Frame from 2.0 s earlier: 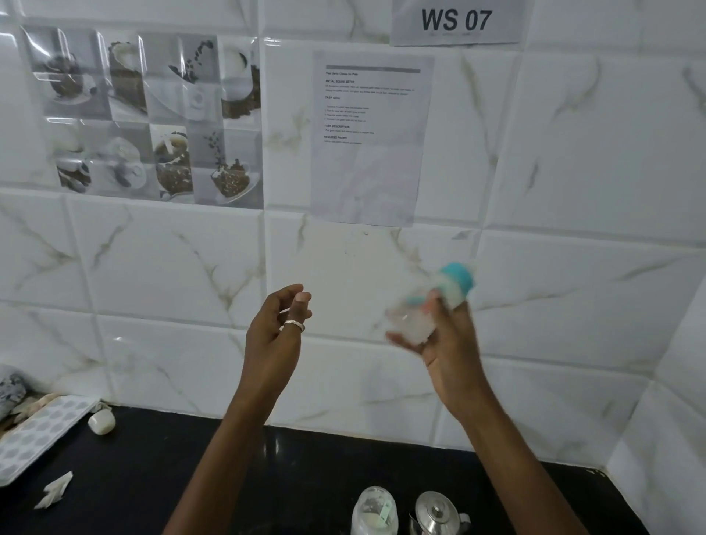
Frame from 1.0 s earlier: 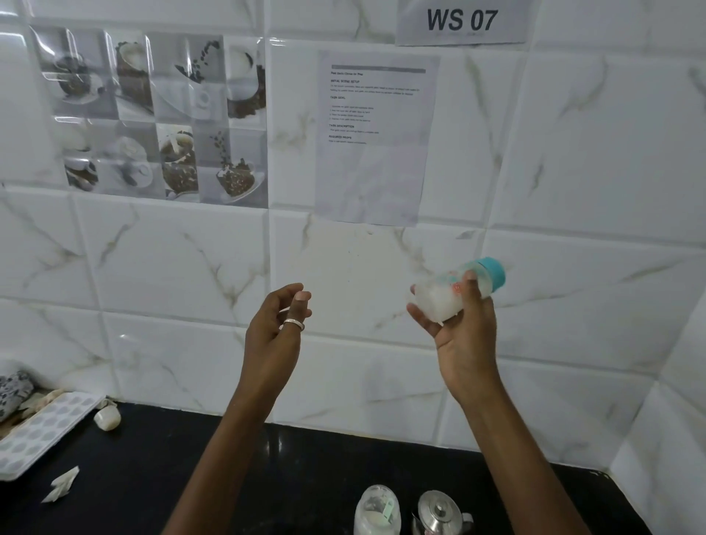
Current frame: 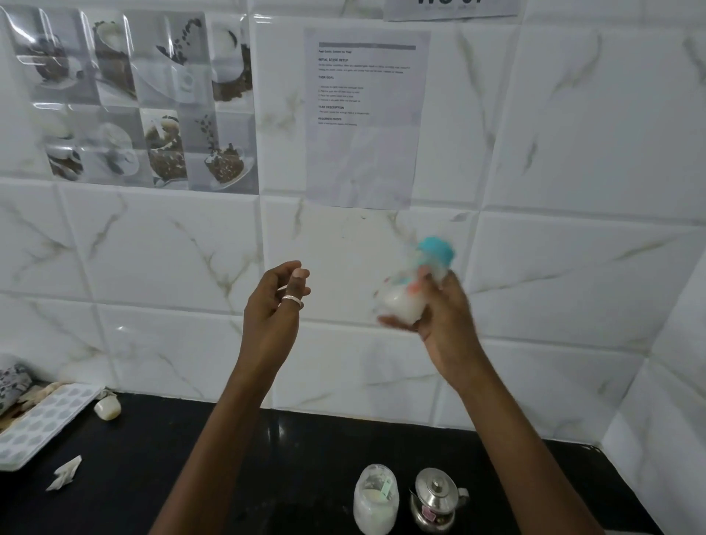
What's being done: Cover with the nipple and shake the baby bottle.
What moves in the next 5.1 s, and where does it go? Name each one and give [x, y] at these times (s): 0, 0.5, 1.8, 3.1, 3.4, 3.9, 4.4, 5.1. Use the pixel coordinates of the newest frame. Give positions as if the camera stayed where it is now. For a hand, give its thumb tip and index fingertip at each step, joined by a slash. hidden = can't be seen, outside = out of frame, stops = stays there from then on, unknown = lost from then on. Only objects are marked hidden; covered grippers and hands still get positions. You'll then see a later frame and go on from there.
baby bottle with blue collar: [417, 281] [463, 268] [402, 306] [389, 316] [416, 299] [383, 322] [426, 297] [415, 287]
left hand: [296, 270]/[302, 264] [292, 268]/[298, 262] [308, 279]/[313, 273] [299, 280]/[303, 274] [295, 282]/[300, 276] [296, 284]/[300, 281] [287, 290]/[292, 284] [282, 284]/[289, 279]
right hand: [419, 264]/[413, 265] [461, 253]/[448, 258] [408, 289]/[401, 285] [392, 297]/[386, 297] [418, 286]/[405, 287] [389, 307]/[381, 303] [433, 282]/[417, 280] [416, 273]/[405, 272]

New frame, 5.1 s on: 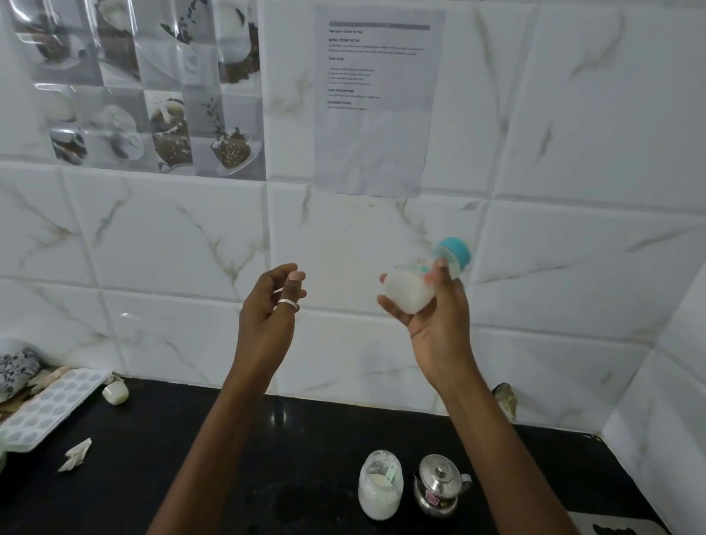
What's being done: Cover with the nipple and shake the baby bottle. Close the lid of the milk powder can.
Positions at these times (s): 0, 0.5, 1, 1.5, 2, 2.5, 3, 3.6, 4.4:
baby bottle with blue collar: [426, 276] [393, 301] [366, 342] [332, 411] [318, 459] [315, 472] stops
left hand: [292, 271]/[298, 266] [290, 272]/[300, 266] [328, 317]/[334, 307] [343, 419]/[330, 387] [316, 479]/[316, 441] [311, 493]/[314, 455] [319, 498]/[302, 461] outside/[357, 533] outside
right hand: [428, 262]/[415, 261] [394, 284]/[394, 283] [353, 342]/[372, 314] [321, 431]/[335, 389] [307, 477]/[318, 442] [310, 490]/[322, 456] [314, 503]/[340, 462] outside outside

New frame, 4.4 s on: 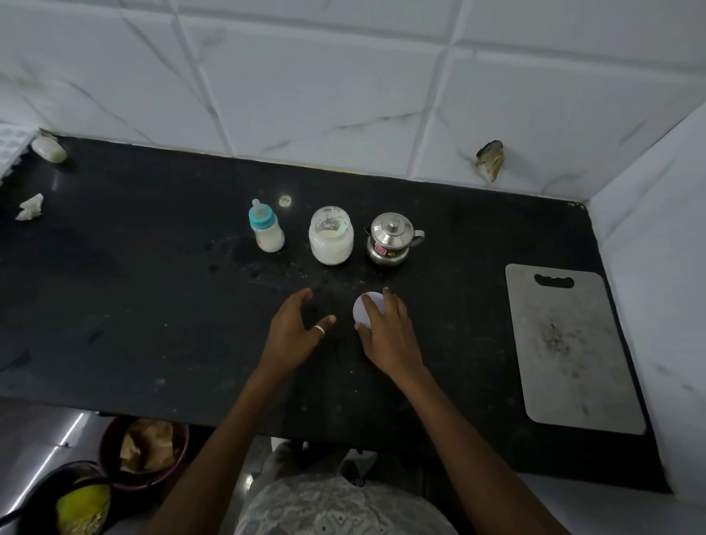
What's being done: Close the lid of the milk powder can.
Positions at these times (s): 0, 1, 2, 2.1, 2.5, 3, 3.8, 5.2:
round white lid: [372, 311] [330, 215] [327, 218] [327, 218] [327, 221] [328, 224] stops
left hand: [332, 318]/[308, 288] [331, 264]/[304, 223] [339, 253]/[323, 215] [339, 254]/[323, 215] [338, 254]/[322, 216] [334, 253]/[322, 215] [338, 254]/[325, 216] [338, 256]/[328, 232]
right hand: [359, 324]/[367, 293] [326, 232]/[329, 188] [334, 236]/[310, 203] [333, 235]/[309, 203] [334, 238]/[310, 207] [316, 233]/[325, 202] [345, 241]/[309, 214] [303, 229]/[338, 216]

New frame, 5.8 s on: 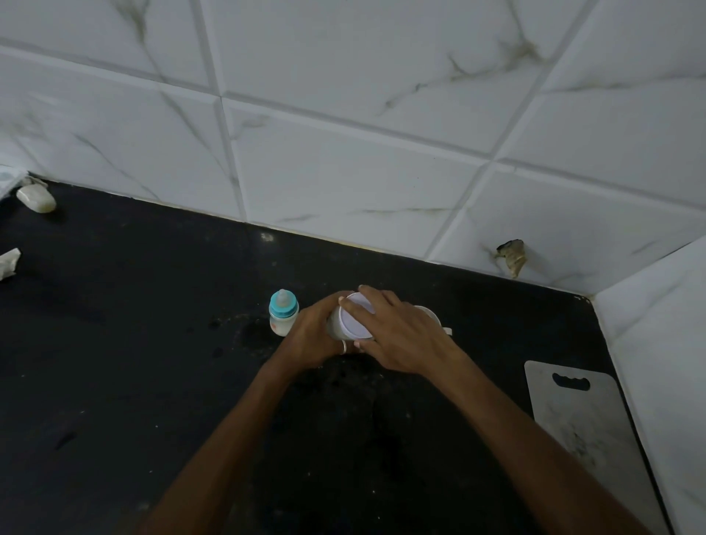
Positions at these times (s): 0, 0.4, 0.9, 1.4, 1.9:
left hand: [357, 343]/[346, 294] [352, 342]/[343, 309] [365, 344]/[351, 302] [368, 339]/[353, 296] [362, 351]/[345, 307]
right hand: [356, 339]/[344, 291] [344, 332]/[358, 290] [337, 324]/[365, 290] [335, 320]/[366, 287] [336, 330]/[365, 299]

